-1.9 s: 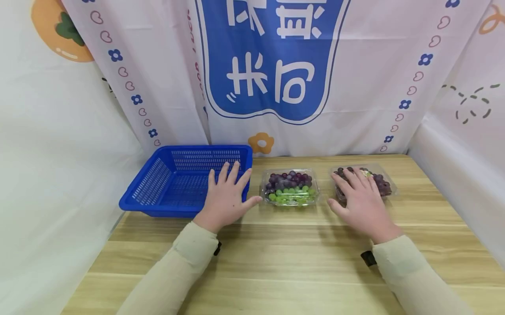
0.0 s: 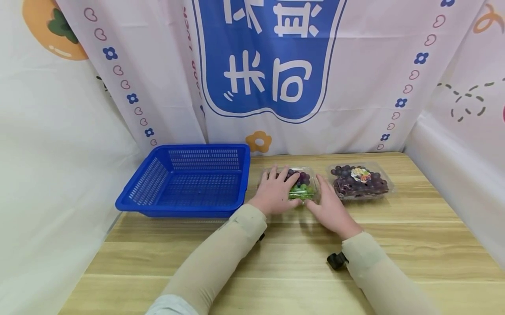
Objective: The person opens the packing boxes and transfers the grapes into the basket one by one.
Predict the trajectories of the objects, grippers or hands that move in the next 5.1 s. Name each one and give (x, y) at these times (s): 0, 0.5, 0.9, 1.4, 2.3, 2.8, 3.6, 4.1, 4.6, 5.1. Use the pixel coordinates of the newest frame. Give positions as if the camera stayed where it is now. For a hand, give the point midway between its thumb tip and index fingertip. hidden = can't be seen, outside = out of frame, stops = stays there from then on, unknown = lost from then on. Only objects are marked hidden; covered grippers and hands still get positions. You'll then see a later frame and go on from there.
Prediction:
left hand: (294, 186) (293, 185) (295, 185) (296, 184) (287, 186) (280, 187) (279, 187) (279, 186) (279, 178) (276, 163)

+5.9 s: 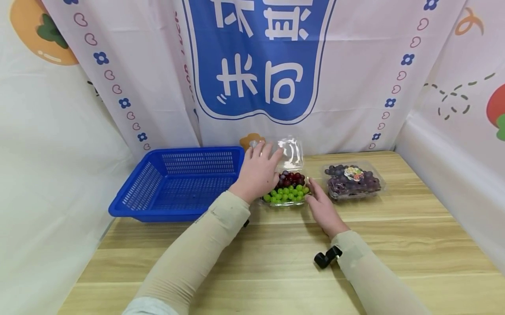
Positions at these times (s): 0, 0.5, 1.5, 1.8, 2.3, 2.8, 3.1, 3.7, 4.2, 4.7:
bunch of green grapes: (286, 194) (286, 194) (286, 194) (303, 193) (304, 194) (301, 193) (295, 192) (291, 191) (288, 188) (288, 177)
left hand: (273, 160) (283, 176) (298, 189) (297, 190) (294, 192) (295, 189) (294, 188) (291, 180) (288, 176) (286, 165)

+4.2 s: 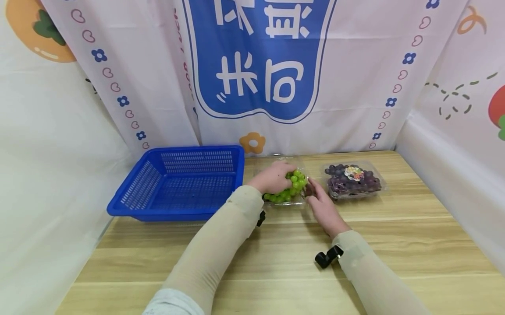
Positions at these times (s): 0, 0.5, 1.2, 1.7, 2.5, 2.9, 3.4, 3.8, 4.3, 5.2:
bunch of green grapes: (289, 188) (289, 177) (274, 150) (255, 143) (225, 144) (224, 150) (224, 171) (222, 187) stops
left hand: (288, 175) (286, 165) (266, 133) (239, 122) (216, 122) (215, 131) (222, 155) (223, 171) (222, 176) (227, 160)

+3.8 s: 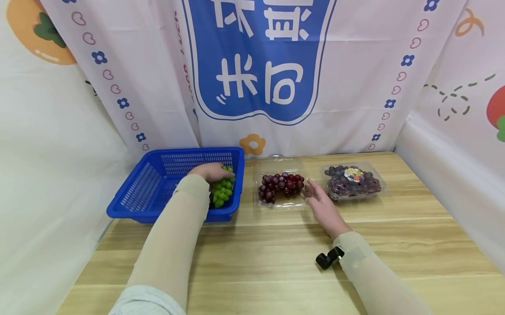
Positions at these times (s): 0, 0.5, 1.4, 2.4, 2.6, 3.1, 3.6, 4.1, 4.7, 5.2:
bunch of dark red grapes: (281, 186) (281, 186) (281, 186) (281, 186) (281, 186) (281, 186) (293, 187) stops
left hand: (222, 172) (222, 177) (227, 161) (275, 155) (284, 164) (284, 180) (283, 184) (285, 188) stops

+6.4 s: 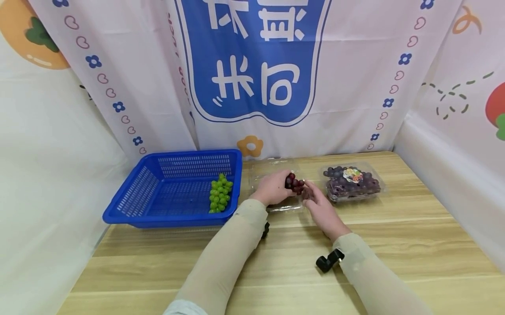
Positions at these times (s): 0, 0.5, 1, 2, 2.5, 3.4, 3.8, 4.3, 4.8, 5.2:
bunch of dark red grapes: (290, 186) (289, 175) (287, 161) (223, 140) (199, 158) (203, 186) (204, 191) stops
left hand: (287, 187) (286, 170) (284, 144) (213, 110) (196, 132) (197, 166) (195, 167) (200, 167) (203, 167) (208, 161)

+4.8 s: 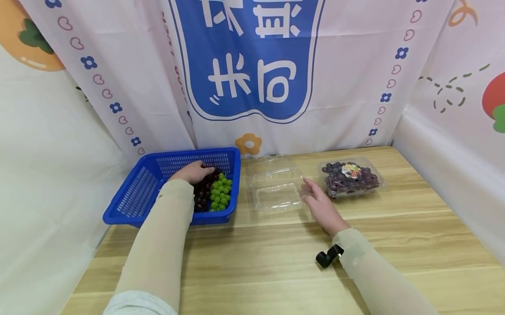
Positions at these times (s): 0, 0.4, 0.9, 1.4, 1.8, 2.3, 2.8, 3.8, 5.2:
left hand: (202, 167) (207, 160) (233, 152) (277, 161) (308, 167) (344, 179) (352, 182) (343, 181) (343, 185)
right hand: (296, 184) (298, 181) (295, 179) (346, 169) (398, 170) (386, 174) (379, 176) (365, 179) (367, 180)

